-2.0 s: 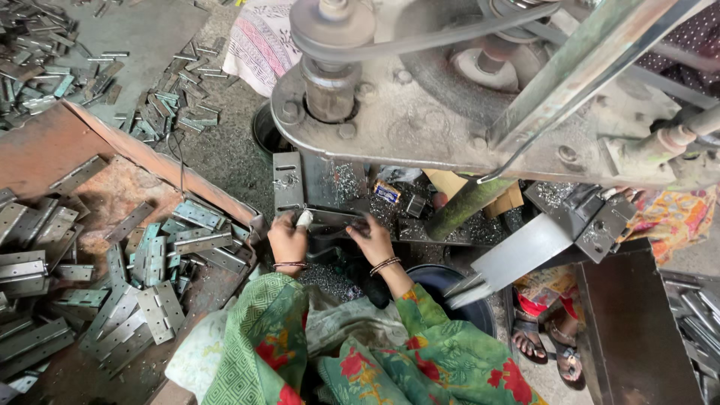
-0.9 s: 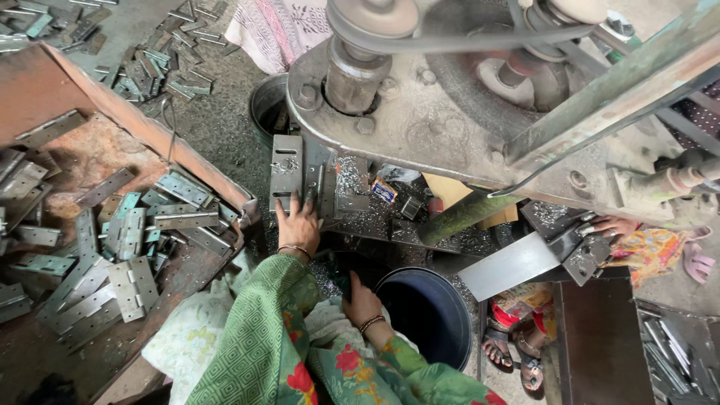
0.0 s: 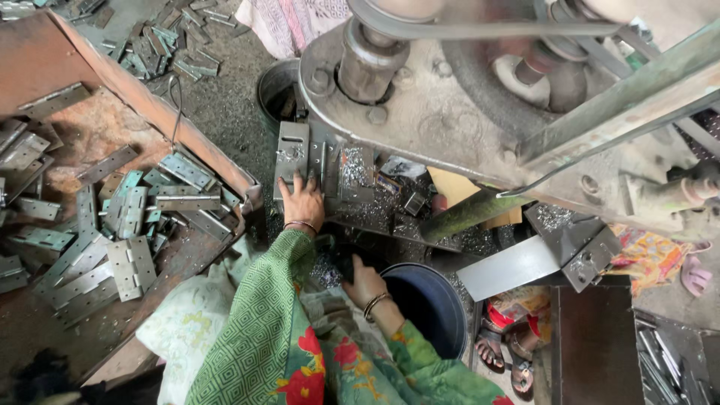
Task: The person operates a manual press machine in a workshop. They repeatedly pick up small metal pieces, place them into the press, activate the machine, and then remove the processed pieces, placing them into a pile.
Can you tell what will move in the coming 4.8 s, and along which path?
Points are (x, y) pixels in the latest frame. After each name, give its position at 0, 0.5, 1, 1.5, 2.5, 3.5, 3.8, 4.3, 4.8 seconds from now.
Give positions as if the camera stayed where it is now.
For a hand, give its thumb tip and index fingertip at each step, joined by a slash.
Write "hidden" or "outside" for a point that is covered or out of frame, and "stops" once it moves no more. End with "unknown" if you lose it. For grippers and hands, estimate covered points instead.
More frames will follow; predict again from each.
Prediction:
steel hinge: (323, 166) (325, 156) (324, 159) (322, 146) (328, 150) (328, 150) (328, 150) (328, 150) hidden
steel hinge: (132, 268) (132, 268) (132, 268) (132, 268) (139, 262) (192, 205) (317, 186) (327, 196) (324, 184)
dark green wrapped press lever: (345, 263) (349, 260) (345, 276) (342, 281) (344, 266) (346, 262) (350, 264) (347, 264) (347, 278)
left hand: (319, 196)/(315, 188) (326, 198)/(320, 185) (322, 195)/(316, 185) (321, 185)/(314, 172) (131, 281)/(104, 269) (177, 206)/(154, 184) (325, 211)/(321, 193) (332, 228)/(324, 201) (319, 211)/(316, 203)
right hand: (346, 285)/(358, 257) (349, 285)/(361, 255) (343, 292)/(356, 261) (336, 296)/(353, 267) (344, 285)/(356, 258) (349, 285)/(362, 256) (348, 285)/(362, 255) (348, 284)/(361, 254) (346, 295)/(359, 265)

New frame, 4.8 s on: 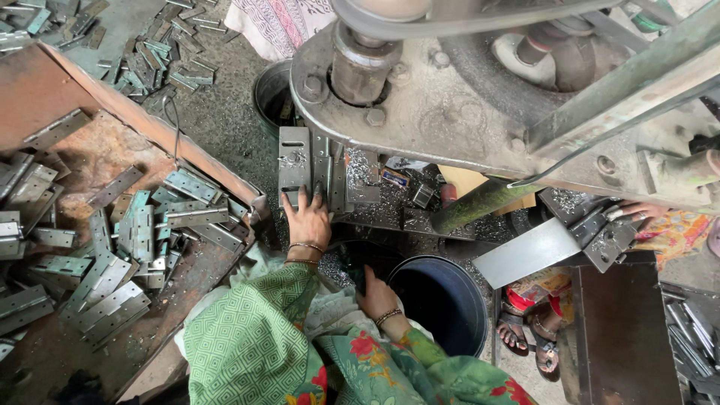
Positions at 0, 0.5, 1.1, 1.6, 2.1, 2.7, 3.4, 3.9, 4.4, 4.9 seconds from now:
steel hinge: (327, 183) (326, 184) (323, 176) (323, 172) (325, 170) (325, 164) (322, 151) (322, 188) (321, 199) (349, 195)
dark green wrapped press lever: (357, 276) (354, 265) (350, 266) (351, 267) (351, 276) (352, 285) (348, 279) (352, 271) (353, 265) (367, 288)
left hand: (324, 211)/(321, 202) (323, 209)/(317, 207) (323, 202)/(316, 194) (323, 200)/(316, 194) (328, 204)/(318, 194) (324, 197)/(316, 187) (324, 175)/(319, 165) (320, 222)/(315, 214) (322, 224)/(320, 214) (310, 203)/(301, 183)
right hand: (357, 292)/(368, 262) (354, 283)/(366, 255) (351, 282)/(364, 257) (350, 287)/(363, 255) (348, 295)/(363, 265) (345, 302)/(361, 272) (346, 294)/(361, 267) (352, 289)/(362, 261) (349, 269)/(361, 252) (373, 210)/(382, 195)

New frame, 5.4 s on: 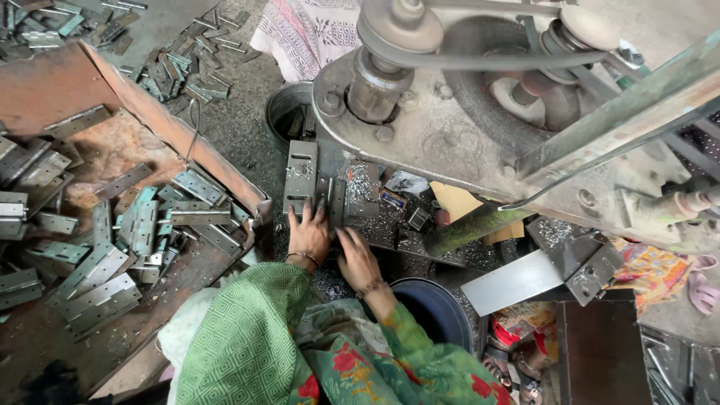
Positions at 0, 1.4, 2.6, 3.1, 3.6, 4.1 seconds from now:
steel hinge: (330, 202) (333, 187) (336, 172) (334, 163) stops
left hand: (331, 229)/(326, 212) (328, 212)/(323, 204) (330, 203)/(326, 192) (330, 205)/(327, 190) (331, 192)/(329, 183) (285, 191)/(279, 178)
right hand: (344, 253)/(340, 226) (350, 298)/(364, 270) (351, 295)/(364, 266) (345, 300)/(361, 272) (345, 304)/(362, 278) (359, 295)/(369, 270)

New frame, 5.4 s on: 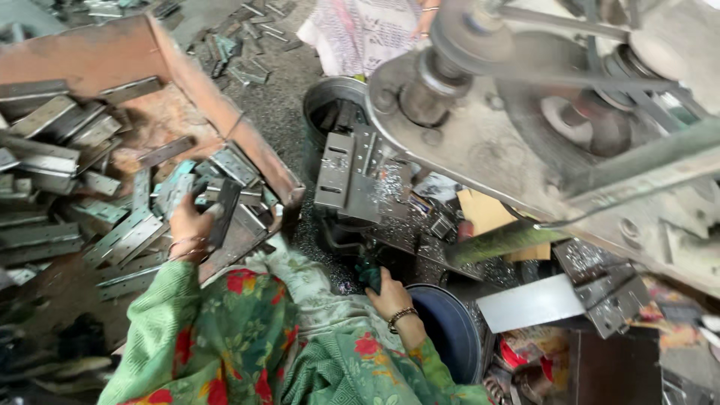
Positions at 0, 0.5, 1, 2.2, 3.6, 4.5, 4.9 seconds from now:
steel hinge: (222, 211) (374, 196) (372, 181) (370, 168) (369, 160) (365, 194) (370, 194)
left hand: (221, 208)/(204, 184) (364, 236)/(373, 209) (360, 212)/(367, 195) (363, 197)/(358, 190) (363, 184)/(356, 171) (354, 229)/(348, 219) (355, 223)/(358, 210)

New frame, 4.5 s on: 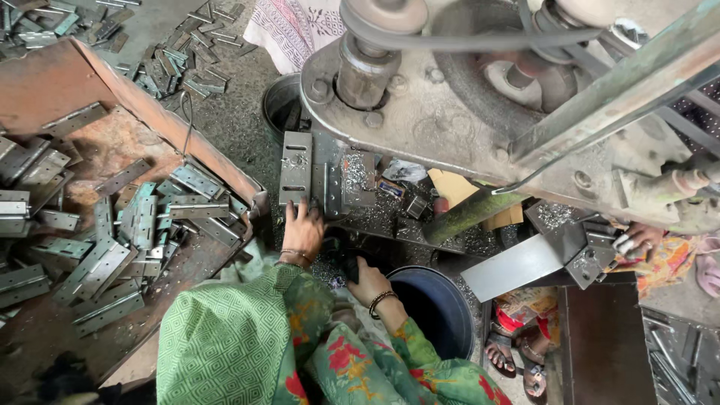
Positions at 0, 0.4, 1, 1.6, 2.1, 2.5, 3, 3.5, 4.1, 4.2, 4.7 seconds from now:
steel hinge: (326, 189) (327, 187) (351, 195) (329, 181) (331, 181) (327, 171) (327, 169) (326, 166) (328, 157) (327, 156) (329, 148)
dark green wrapped press lever: (349, 267) (351, 267) (361, 281) (349, 258) (353, 271) (349, 275) (348, 274) (349, 268) (349, 269) (347, 269) (349, 281)
left hand: (324, 225)/(318, 216) (320, 219)/(322, 206) (310, 195)/(308, 177) (327, 212)/(320, 198) (330, 209)/(320, 203) (322, 199)/(318, 192) (322, 197)/(316, 193) (328, 201)/(319, 192) (327, 188)/(321, 178) (326, 183)/(320, 178) (331, 189)/(321, 183)
right hand: (348, 283)/(360, 256) (345, 278)/(360, 257) (375, 212)/(382, 206) (349, 277)/(359, 246) (352, 289)/(363, 258) (345, 292)/(359, 264) (347, 293)/(359, 262) (350, 289)/(361, 259) (348, 288)/(359, 258) (350, 288)/(361, 258) (346, 296)/(362, 268)

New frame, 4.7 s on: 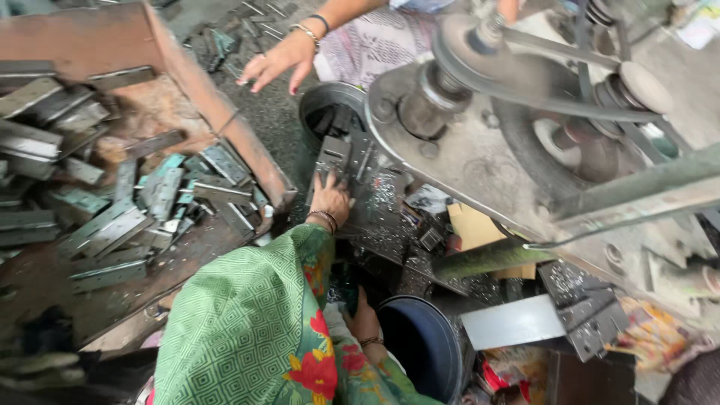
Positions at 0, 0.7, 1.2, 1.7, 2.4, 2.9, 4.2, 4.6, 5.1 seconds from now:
steel hinge: (110, 231) (90, 223) (100, 226) (145, 235) (355, 206) (363, 189) (351, 177) (358, 174) (358, 174)
left hand: (353, 200)/(343, 193) (142, 232)/(129, 215) (125, 232)/(104, 214) (152, 238)/(128, 221) (341, 243)/(349, 218) (343, 221)/(353, 206) (341, 212)/(334, 210) (345, 205)/(344, 195) (347, 206)/(346, 192)
right hand: (342, 309)/(363, 284) (353, 302)/(369, 276) (360, 302)/(376, 279) (351, 302)/(366, 277) (351, 301)/(368, 274) (348, 305)/(366, 279) (337, 304)/(357, 279) (349, 303)/(365, 277) (343, 308)/(362, 281)

